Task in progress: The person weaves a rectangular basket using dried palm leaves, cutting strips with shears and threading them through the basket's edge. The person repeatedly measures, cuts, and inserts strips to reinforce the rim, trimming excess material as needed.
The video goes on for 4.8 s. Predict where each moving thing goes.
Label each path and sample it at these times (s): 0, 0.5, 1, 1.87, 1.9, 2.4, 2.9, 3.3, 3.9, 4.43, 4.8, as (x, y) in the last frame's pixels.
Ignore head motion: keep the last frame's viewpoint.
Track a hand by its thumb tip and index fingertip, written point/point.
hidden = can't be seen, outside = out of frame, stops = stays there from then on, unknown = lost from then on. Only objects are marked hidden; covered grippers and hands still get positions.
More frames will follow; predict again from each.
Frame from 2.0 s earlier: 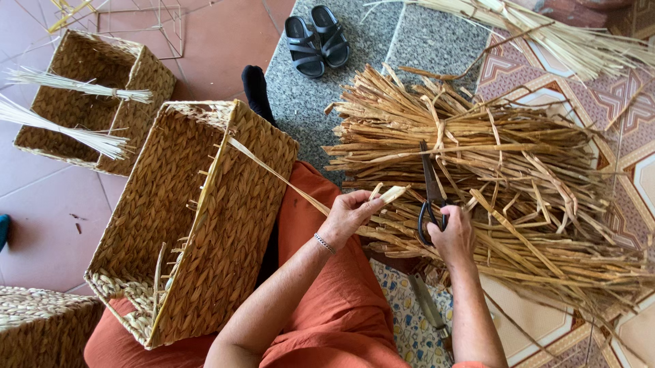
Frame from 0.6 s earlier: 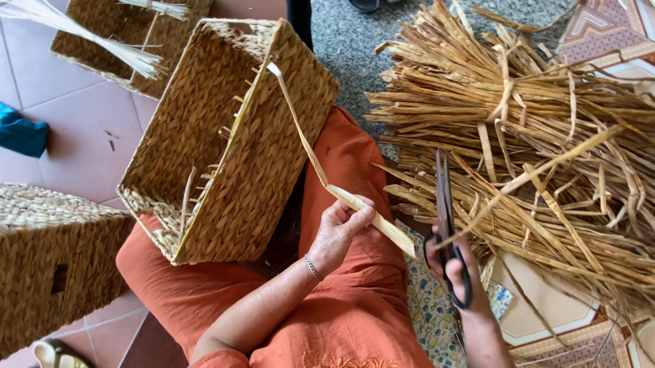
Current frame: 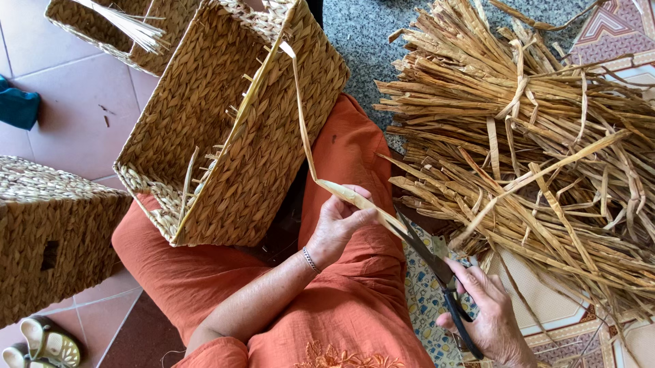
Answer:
black-handled shears: (440, 274) (447, 278) (452, 285) (422, 266) (422, 266) (416, 266) (414, 262) (452, 251) (422, 256) (437, 247) (480, 201)
long dried palm leaf strip: (314, 176) (324, 175) (313, 172) (331, 171) (331, 171) (337, 170) (339, 170) (335, 170) (328, 166) (331, 168) (354, 166)
left hand: (370, 212)/(368, 196) (374, 222)/(372, 196) (363, 210)/(360, 191) (374, 224)/(365, 190) (374, 225)/(364, 188) (371, 221)/(368, 195) (375, 220)/(371, 209) (366, 202)/(361, 200) (358, 199)/(351, 200) (364, 205)/(359, 204) (386, 230)/(390, 218)
right hand: (431, 317)/(450, 256) (441, 302)/(444, 254) (464, 315)/(453, 267) (415, 308)/(427, 249) (414, 308)/(427, 249) (410, 307)/(422, 243) (405, 294)/(422, 245) (445, 275)/(448, 238) (431, 296)/(421, 248) (434, 268)/(427, 253) (470, 218)/(490, 201)

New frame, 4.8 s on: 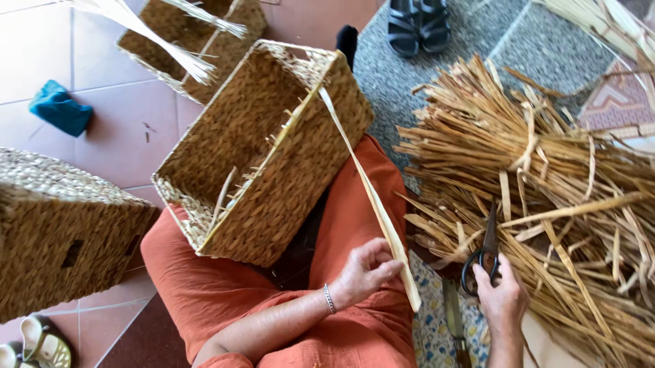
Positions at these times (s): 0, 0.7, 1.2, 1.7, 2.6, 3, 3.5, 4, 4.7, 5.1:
black-handled shears: (487, 250) (506, 237) stops
long dried palm leaf strip: (375, 199) (389, 202) (231, 141) (221, 61) (273, 68) (280, 65) (281, 66) (288, 71) (358, 133) (391, 184)
left hand: (398, 264)/(403, 253) (356, 205)/(356, 181) (270, 78)/(279, 83) (187, 37)/(155, 34) (304, 87)/(307, 88) (317, 99)/(322, 90) (319, 103)/(323, 98) (323, 101)/(327, 98) (322, 95)/(324, 99) (318, 91)/(326, 94)
right hand: (476, 265)/(497, 251) (399, 214)/(397, 221) (339, 96)/(355, 63) (326, 99)/(348, 51) (322, 97)/(352, 55) (325, 100)/(352, 57) (328, 103)/(358, 62) (330, 105)/(342, 95) (390, 158)/(387, 157) (443, 244)/(446, 246)

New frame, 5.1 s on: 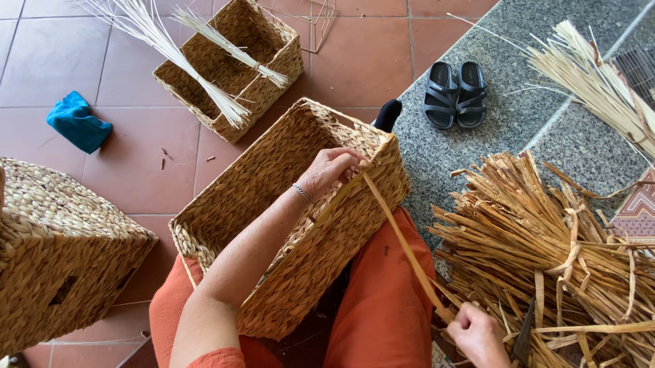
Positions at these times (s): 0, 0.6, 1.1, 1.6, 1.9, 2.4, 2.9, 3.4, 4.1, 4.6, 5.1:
long dried palm leaf strip: (407, 250) (394, 247) (391, 249) (327, 213) (286, 198) (372, 238) (286, 134) (269, 133) (306, 130) (318, 131) (321, 134)
left hand: (359, 160)/(365, 162) (376, 171)/(362, 171) (367, 173)/(359, 160) (352, 169)/(353, 170) (331, 159)/(344, 165) (373, 201)/(375, 192) (251, 111)/(255, 112) (238, 134)/(235, 113) (344, 168)/(343, 165) (355, 182)/(354, 174) (358, 177)/(359, 171)
right hand: (457, 327)/(460, 331) (386, 226)/(382, 229) (385, 245)/(385, 251) (386, 192)/(388, 175) (368, 169)/(375, 148) (367, 172)/(371, 155) (368, 172)/(370, 158) (361, 188)/(374, 147) (364, 191)/(377, 149) (362, 191)/(381, 148) (359, 188)/(379, 175)

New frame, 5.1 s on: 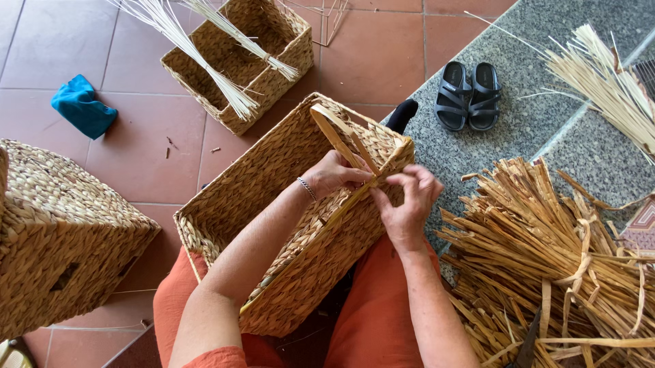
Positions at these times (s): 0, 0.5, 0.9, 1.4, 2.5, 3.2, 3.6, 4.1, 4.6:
long dried palm leaf strip: (333, 131) (381, 199) (427, 262) (390, 210) (363, 181) (286, 125) (283, 128) (298, 144) (301, 120)
left hand: (368, 177)/(368, 171) (367, 172)/(365, 171) (368, 179)/(365, 173) (371, 180)/(364, 181) (361, 169)/(366, 176) (266, 103)/(260, 94) (258, 114)/(260, 98) (254, 119)/(247, 134) (305, 140)/(314, 150)
right hand: (369, 188)/(390, 176) (414, 229)/(413, 229) (481, 332)/(485, 336) (401, 226)/(398, 219) (393, 174)/(403, 148) (372, 190)/(398, 139) stops

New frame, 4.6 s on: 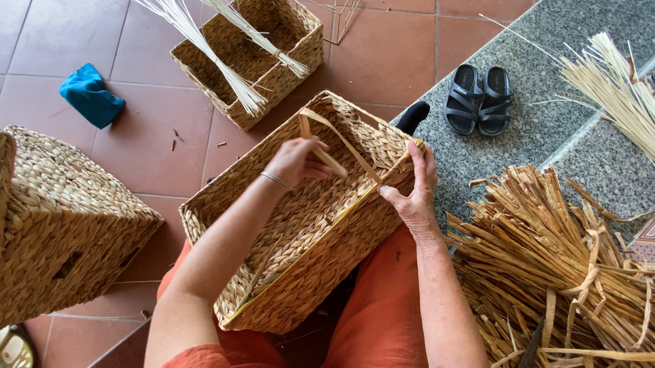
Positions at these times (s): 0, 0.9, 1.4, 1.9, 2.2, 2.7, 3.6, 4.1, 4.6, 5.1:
rectangular woven basket with unfinished rim: (304, 212) (305, 209) (302, 210) (302, 212) (301, 212) (300, 215) (302, 192) (302, 189) (301, 212) (299, 210)
long dried palm leaf strip: (312, 121) (353, 133) (350, 132) (380, 190) (410, 251) (403, 268) (388, 240) (401, 264) (402, 288) (283, 176)
left hand: (316, 141)/(324, 151) (376, 180)/(375, 175) (376, 176)/(376, 173) (368, 185)/(374, 172) (369, 187)/(371, 177) (373, 184)/(368, 185) (376, 167)/(365, 170) (377, 167)/(364, 173) (364, 212)/(372, 179) (340, 158)/(347, 163)
right hand: (382, 194)/(412, 145) (382, 192)/(412, 144) (379, 189)/(397, 179) (410, 235)/(410, 239) (449, 314)/(452, 319) (433, 300)/(442, 280) (387, 274)/(406, 265) (407, 282)/(407, 285) (410, 316)/(407, 318) (376, 173)/(395, 144)

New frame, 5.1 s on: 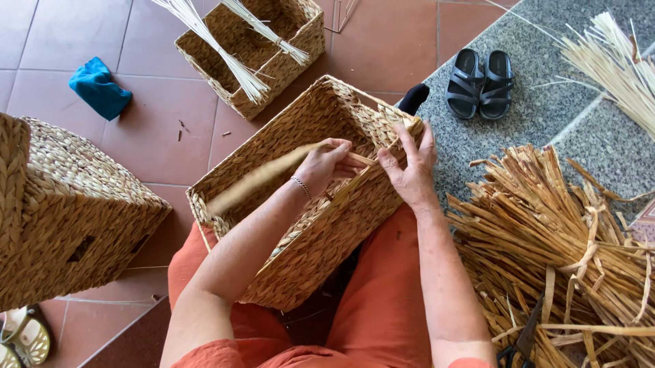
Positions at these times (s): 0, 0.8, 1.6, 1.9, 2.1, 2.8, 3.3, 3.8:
long dried palm leaf strip: (289, 160) (296, 121) (302, 143) (315, 122) (330, 130) (333, 135) (346, 131) (341, 135)
left hand: (343, 141)/(351, 147) (279, 109)/(256, 86) (256, 133)/(255, 131) (296, 127)/(303, 128) (342, 142)/(344, 141) (359, 163)/(361, 156) (368, 168)/(367, 161) (367, 163)/(370, 162)
right hand: (379, 154)/(397, 126) (369, 173)/(399, 125) (371, 175)/(400, 126) (370, 175)/(401, 127) (370, 175)/(402, 128) (369, 177)/(402, 130) (367, 174)/(401, 130) (368, 179)/(378, 178)

